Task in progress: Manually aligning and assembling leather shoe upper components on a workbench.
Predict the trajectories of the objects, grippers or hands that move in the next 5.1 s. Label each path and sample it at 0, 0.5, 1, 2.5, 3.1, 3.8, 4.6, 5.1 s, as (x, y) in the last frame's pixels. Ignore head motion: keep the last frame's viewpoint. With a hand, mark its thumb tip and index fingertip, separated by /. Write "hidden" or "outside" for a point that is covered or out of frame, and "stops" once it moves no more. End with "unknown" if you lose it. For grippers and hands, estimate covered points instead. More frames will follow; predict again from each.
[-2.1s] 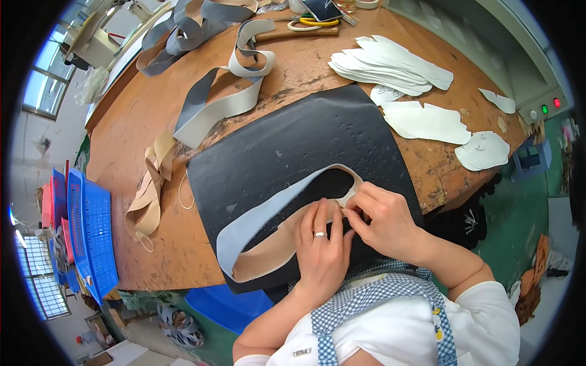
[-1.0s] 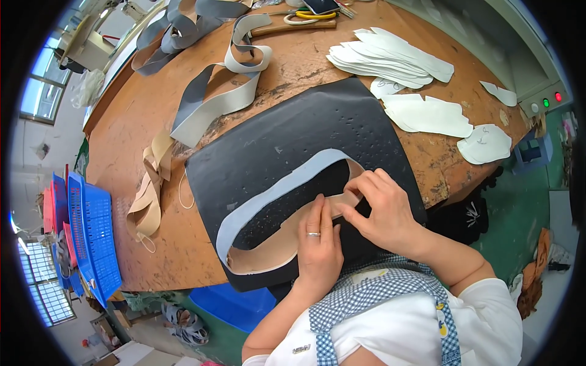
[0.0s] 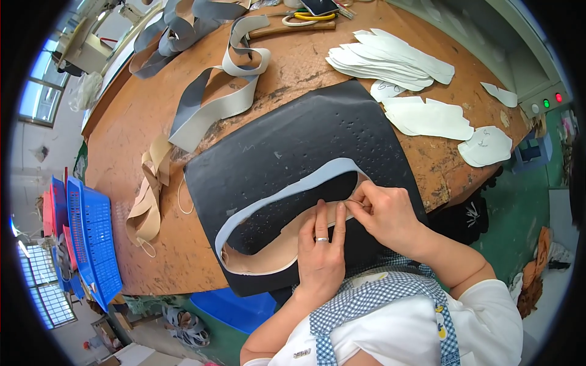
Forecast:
blue-gray leather shoe upper with tan lining: (291, 229) (296, 226) (292, 231) (317, 206) (318, 204) (344, 215) (363, 202) (359, 192)
left hand: (331, 238)/(344, 207) (340, 241)/(340, 208) (345, 232)/(346, 200) (342, 217)/(349, 221) (346, 218)/(351, 213) (311, 248)/(313, 257) (329, 250)/(338, 222) (339, 225)/(345, 213)
right hand: (353, 202)/(361, 202) (360, 199)/(370, 203) (339, 217)/(334, 210) (357, 219)/(358, 210) (359, 222)/(363, 217) (375, 197)/(374, 191) (403, 187)/(401, 178) (357, 220)/(358, 200)

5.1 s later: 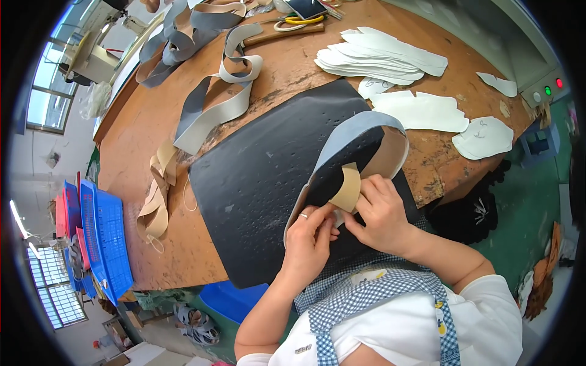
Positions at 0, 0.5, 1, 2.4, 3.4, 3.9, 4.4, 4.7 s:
blue-gray leather shoe upper with tan lining: (348, 188) (362, 188) (367, 182) (337, 212) (324, 227) (330, 216) stops
left hand: (330, 219)/(336, 208) (327, 205)/(335, 207) (348, 208)/(346, 205) (320, 223)/(314, 228) (312, 250)/(309, 252) (311, 248)/(309, 255) (307, 254)/(306, 260) (306, 255)/(305, 262)
right hand: (348, 215)/(346, 195) (356, 225)/(349, 211) (366, 218)/(357, 202) (364, 227)/(344, 200) (352, 244)/(333, 218) (341, 258)/(320, 242) (337, 256)/(316, 241) (333, 259)/(312, 247)

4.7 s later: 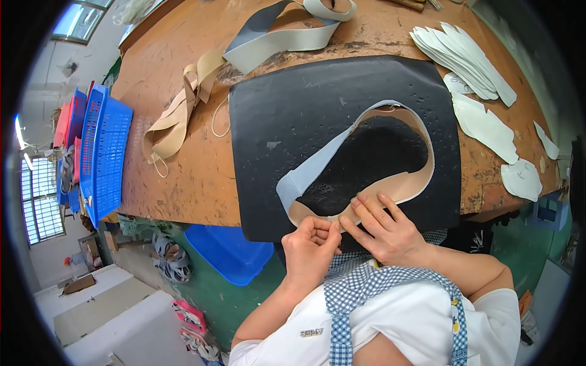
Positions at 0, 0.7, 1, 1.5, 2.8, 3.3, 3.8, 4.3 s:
blue-gray leather shoe upper with tan lining: (375, 190) (372, 190) (372, 176) (369, 178) (370, 181) (369, 186) stops
left hand: (337, 223)/(333, 231) (316, 237)/(325, 226) (338, 226)/(343, 213) (341, 219)/(343, 214) (340, 219)/(340, 215) (326, 211)/(325, 211) (337, 228)/(330, 216) (337, 225)/(332, 217)
right hand: (365, 237)/(348, 217) (360, 241)/(344, 218) (372, 221)/(364, 203) (368, 224)/(359, 210) (357, 224)/(359, 217) (363, 234)/(364, 228) (363, 230)/(363, 224) (356, 228)/(355, 220)

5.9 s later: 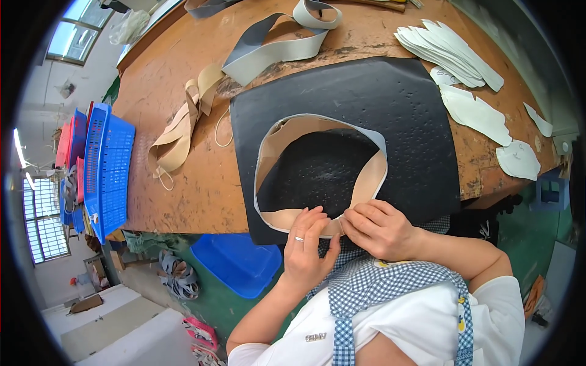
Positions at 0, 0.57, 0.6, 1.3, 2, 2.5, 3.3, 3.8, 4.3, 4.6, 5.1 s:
left hand: (334, 234)/(328, 220) (332, 232)/(328, 225) (331, 231)/(327, 224) (337, 230)/(340, 225) (336, 232)/(341, 223) (329, 234)/(331, 225) (321, 232)/(324, 233) (320, 228)/(325, 231) (313, 227)/(318, 228) (312, 225)/(315, 228) (285, 219)/(289, 227)
right hand: (357, 235)/(349, 221) (359, 235)/(346, 221) (358, 235)/(346, 221) (362, 237)/(354, 224) (362, 238)/(353, 224) (350, 244)/(351, 230) (341, 242)/(335, 231) (336, 231)/(334, 224) (333, 233)/(330, 226) (332, 230)/(328, 218) (338, 237)/(325, 222)

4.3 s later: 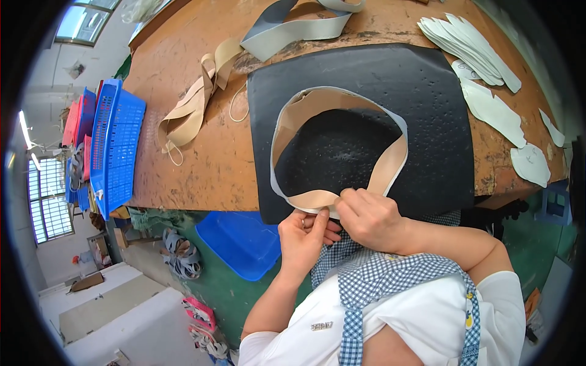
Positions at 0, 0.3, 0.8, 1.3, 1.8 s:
blue-gray leather shoe upper with tan lining: (381, 178) (380, 179) (377, 181) (375, 181) (387, 147)
left hand: (325, 209)/(330, 212) (324, 208)/(327, 211) (297, 199)/(300, 208) (292, 203)/(281, 215) (361, 221)/(368, 193)
right hand: (345, 218)/(343, 209) (345, 214)/(342, 202) (350, 222)/(338, 206) (380, 231)/(368, 216) (381, 204)/(380, 179)

